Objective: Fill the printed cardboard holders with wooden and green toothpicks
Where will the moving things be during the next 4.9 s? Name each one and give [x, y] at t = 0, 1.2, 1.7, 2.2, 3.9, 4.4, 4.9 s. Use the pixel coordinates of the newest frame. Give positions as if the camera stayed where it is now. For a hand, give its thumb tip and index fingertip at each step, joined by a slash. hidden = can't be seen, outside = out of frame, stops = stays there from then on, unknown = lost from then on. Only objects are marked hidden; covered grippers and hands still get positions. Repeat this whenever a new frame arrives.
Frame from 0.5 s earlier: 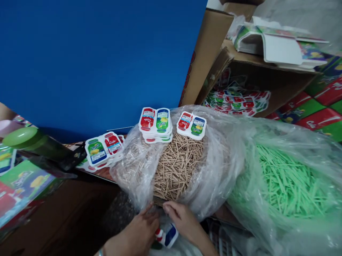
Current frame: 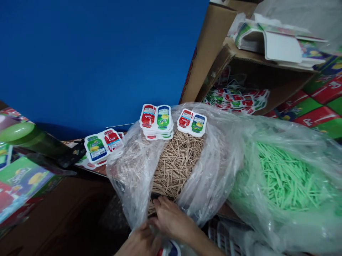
red and green printed cardboard holder: [168, 249] hidden [181, 204] [165, 202] hidden hidden [143, 195]
bunch of wooden toothpicks: [152, 208] [154, 211] [168, 197] [182, 181] [171, 195] [175, 192] [180, 188]
right hand: [151, 219]/[153, 206] [158, 222]/[159, 227] unknown

